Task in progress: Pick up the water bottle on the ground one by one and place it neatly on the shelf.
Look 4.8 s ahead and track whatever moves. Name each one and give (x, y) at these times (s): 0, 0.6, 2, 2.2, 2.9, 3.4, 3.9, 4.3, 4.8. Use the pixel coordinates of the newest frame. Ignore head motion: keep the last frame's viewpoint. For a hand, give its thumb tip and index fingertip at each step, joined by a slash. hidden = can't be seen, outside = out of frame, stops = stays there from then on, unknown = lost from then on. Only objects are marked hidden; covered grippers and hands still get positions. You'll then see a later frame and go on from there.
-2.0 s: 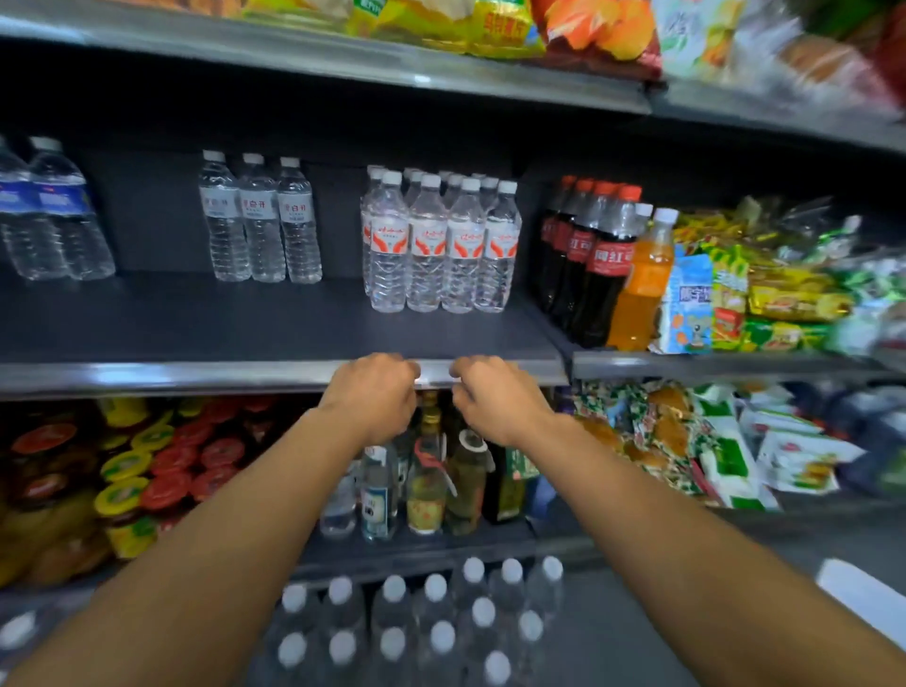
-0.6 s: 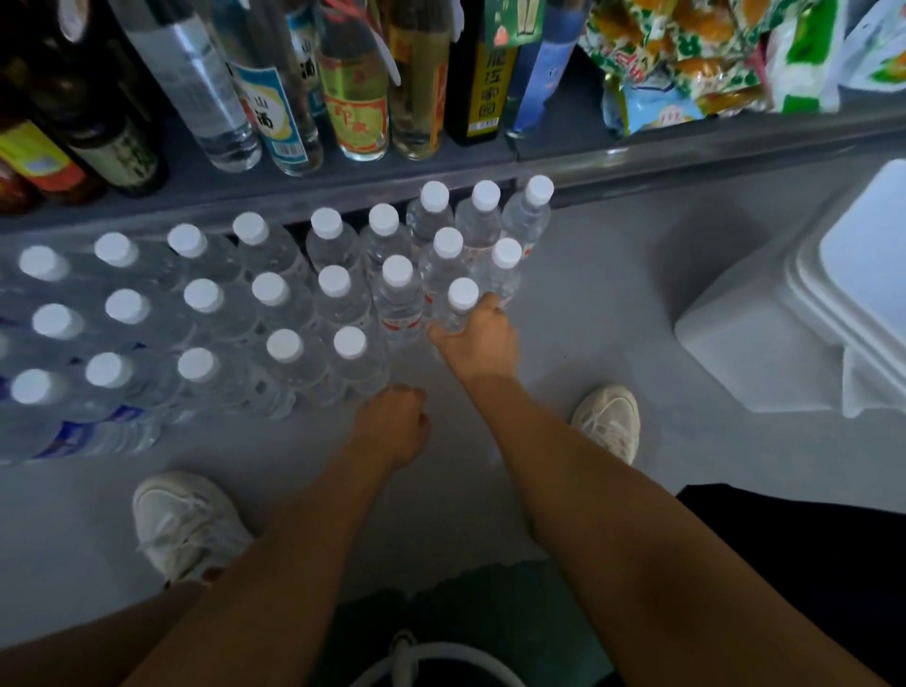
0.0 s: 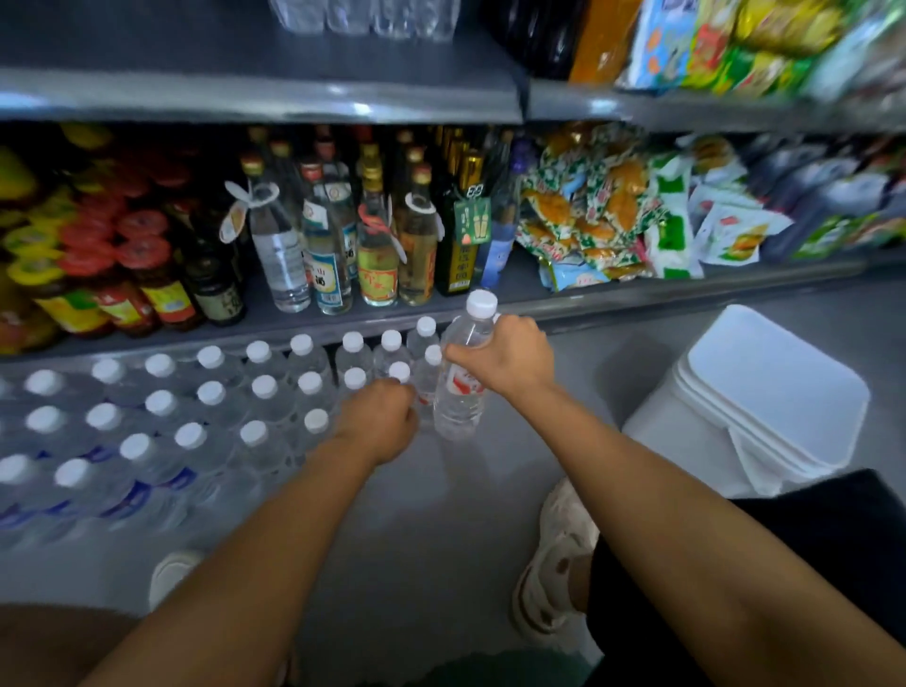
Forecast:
clear water bottle with red and white label: (464, 368) (495, 41) outside outside outside stops
clear water bottle with red and white label: (471, 382) (471, 382) (471, 382) (471, 382) (471, 382) (471, 382) (471, 382) (469, 380) (497, 367)
left hand: (405, 405)/(405, 404) (400, 49)/(397, 49) outside outside (434, 142)/(432, 141) (448, 397)/(449, 390) (444, 448)/(440, 444) (434, 458)/(431, 452) (443, 403)/(436, 411)
right hand: (444, 344)/(483, 354) outside/(531, 6) outside outside (484, 171)/(488, 154) (481, 406)/(483, 387) (469, 417)/(492, 403) (451, 389)/(480, 376) (478, 348)/(506, 354)

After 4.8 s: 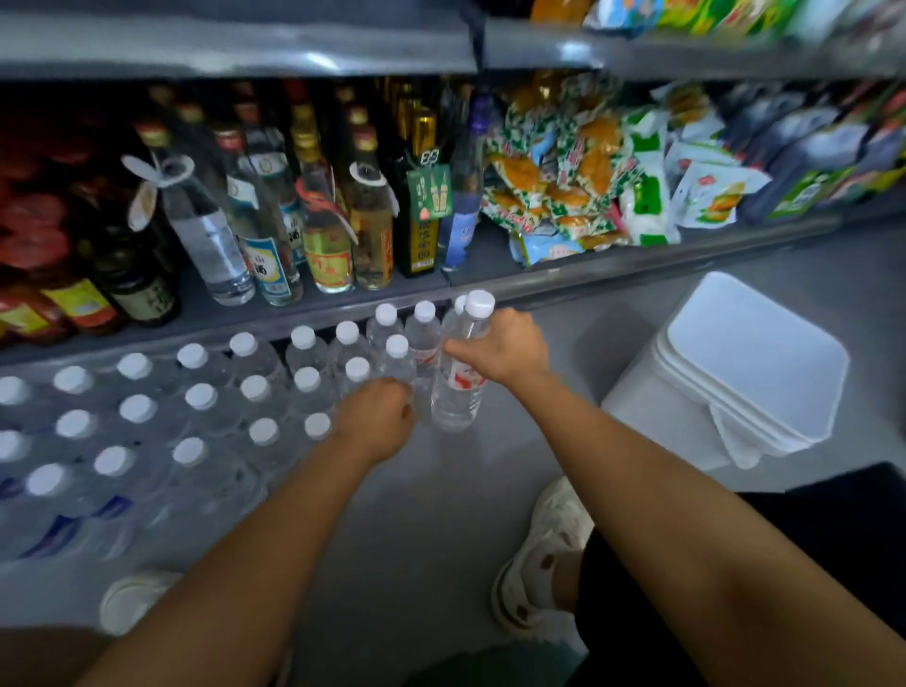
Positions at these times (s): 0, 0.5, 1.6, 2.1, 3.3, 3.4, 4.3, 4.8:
clear water bottle with red and white label: (462, 363) (470, 135) outside outside stops
left hand: (406, 403)/(399, 412) (389, 148)/(386, 157) outside outside (369, 105)/(367, 103) (391, 174)/(386, 177) (407, 463)/(403, 462) (407, 467)/(401, 466)
right hand: (440, 340)/(473, 344) (447, 63)/(518, 100) outside outside (440, 139)/(443, 111) (457, 211)/(457, 182) (426, 399)/(429, 365) (399, 389)/(402, 347)

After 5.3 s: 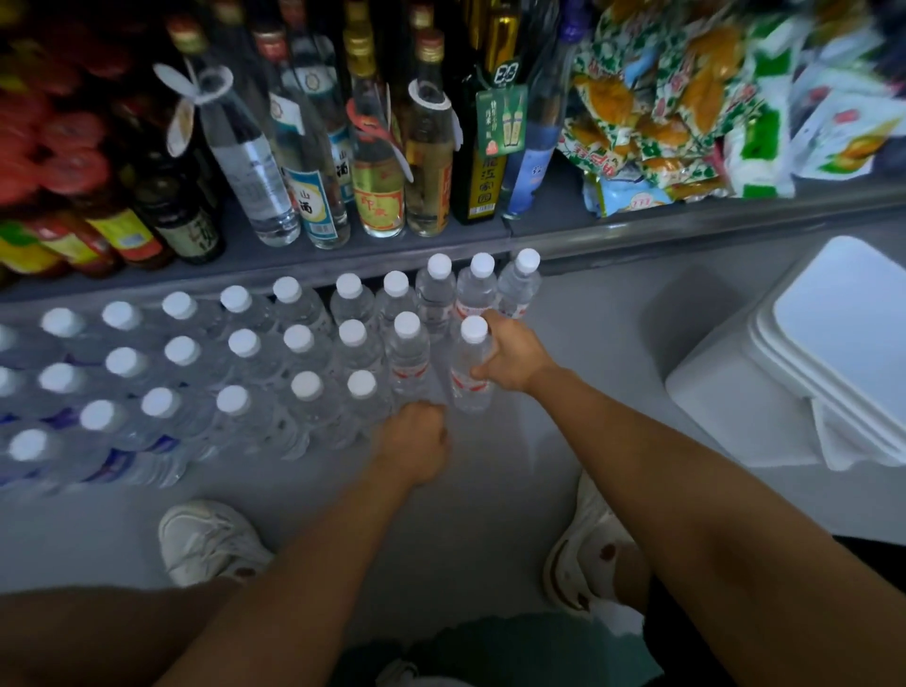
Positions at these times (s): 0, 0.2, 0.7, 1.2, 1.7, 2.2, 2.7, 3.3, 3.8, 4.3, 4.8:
clear water bottle with red and white label: (471, 365) (509, 381) outside outside outside outside outside outside stops
left hand: (443, 425)/(438, 419) (443, 396)/(438, 390) (398, 7)/(394, 33) outside outside outside outside outside (438, 113)/(436, 116) (478, 386)/(472, 380) (495, 360)/(493, 352)
right hand: (470, 370)/(474, 331) (499, 368)/(505, 327) outside unknown

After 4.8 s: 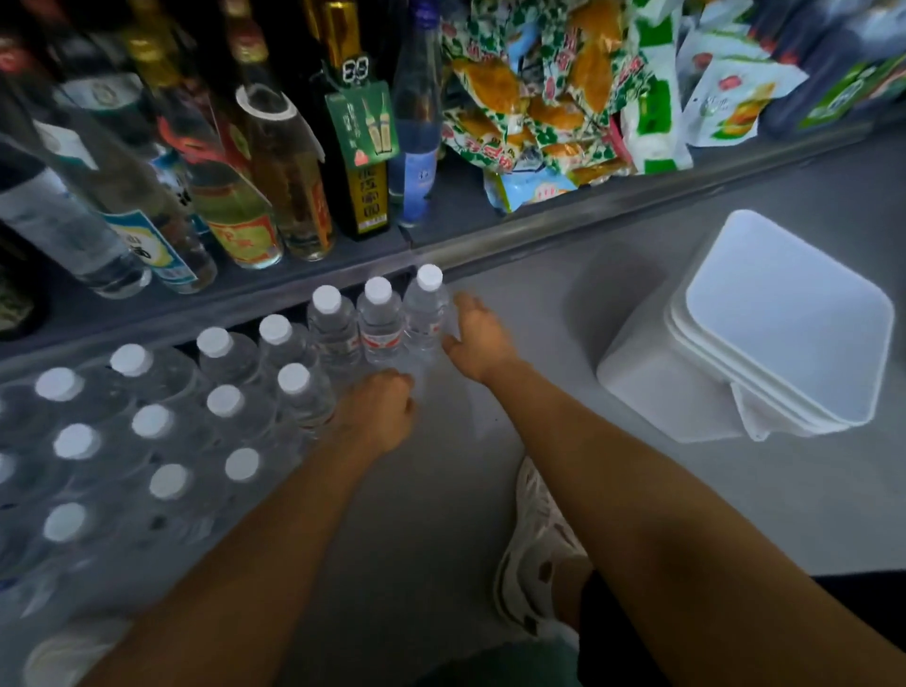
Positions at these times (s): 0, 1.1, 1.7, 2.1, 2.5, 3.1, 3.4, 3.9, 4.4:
clear water bottle with red and white label: (426, 310) (449, 258) hidden hidden outside outside outside outside outside
left hand: (409, 396)/(408, 383) (368, 285)/(370, 271) unknown
right hand: (446, 335)/(458, 303) (427, 222)/(486, 228) unknown

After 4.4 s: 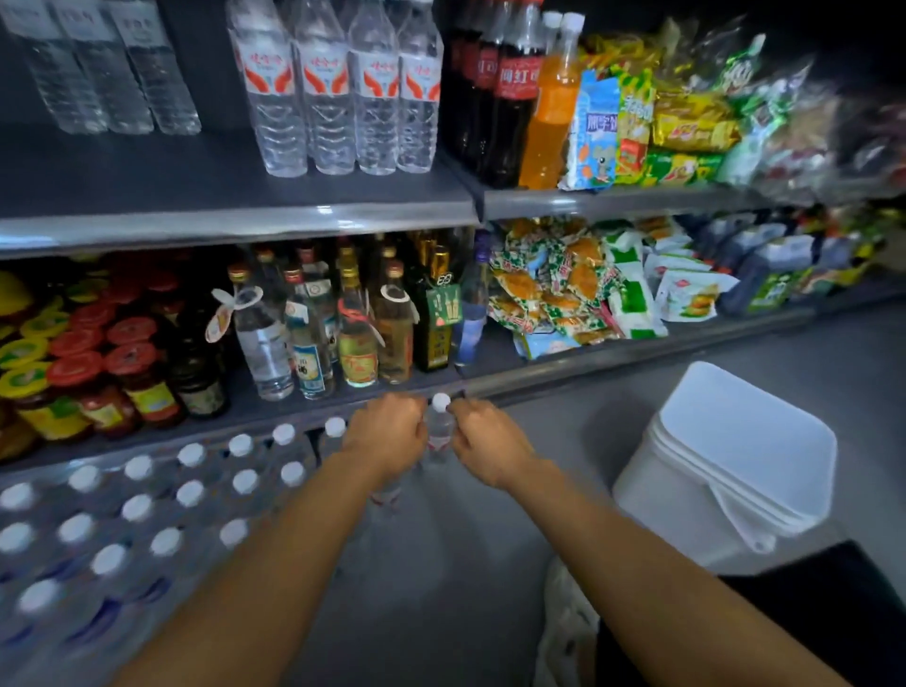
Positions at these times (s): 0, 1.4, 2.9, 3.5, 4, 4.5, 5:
clear water bottle with red and white label: (386, 492) (394, 496) (440, 91) (445, 108) stops
left hand: (419, 418)/(414, 417) (387, 576)/(384, 575) (388, 102)/(385, 102) (393, 111)/(390, 108) (395, 109)/(389, 107) (421, 199)/(416, 196) (442, 417)/(439, 412)
right hand: (459, 429)/(456, 409) (382, 512)/(391, 476) (437, 55)/(439, 26) (454, 61)/(446, 37) (459, 66)/(457, 42) (482, 211)/(471, 205) (485, 429)/(476, 416)

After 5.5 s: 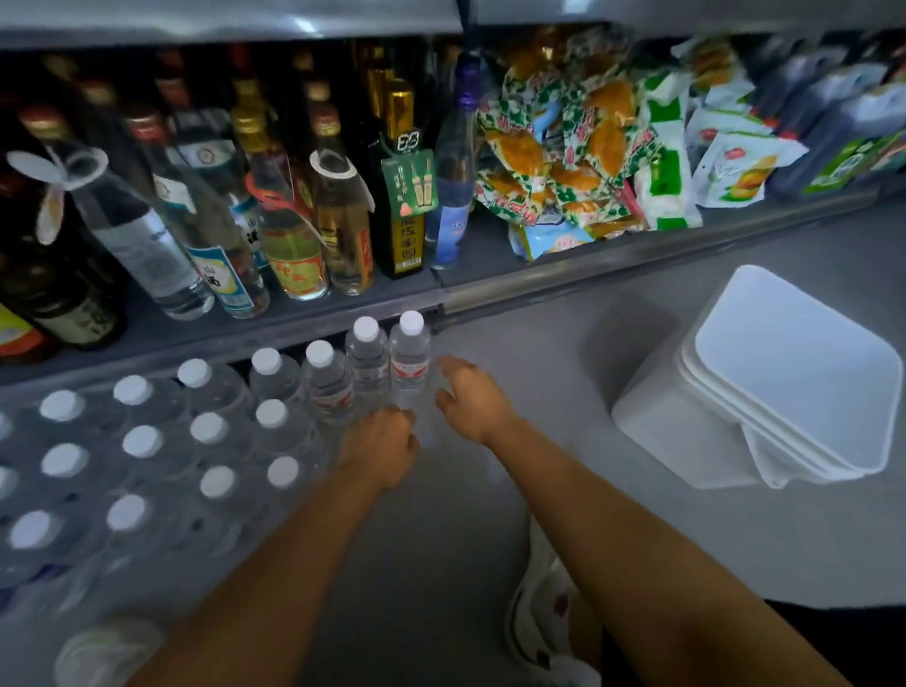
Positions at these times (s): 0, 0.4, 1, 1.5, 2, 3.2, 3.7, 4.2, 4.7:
clear water bottle with red and white label: (411, 356) (405, 348) (430, 336) outside outside outside outside stops
left hand: (409, 434)/(407, 426) (395, 419)/(390, 419) (366, 344)/(364, 346) outside outside outside outside outside (368, 380)/(368, 377)
right hand: (444, 392)/(439, 362) (400, 333)/(408, 302) (417, 271)/(452, 256) unknown

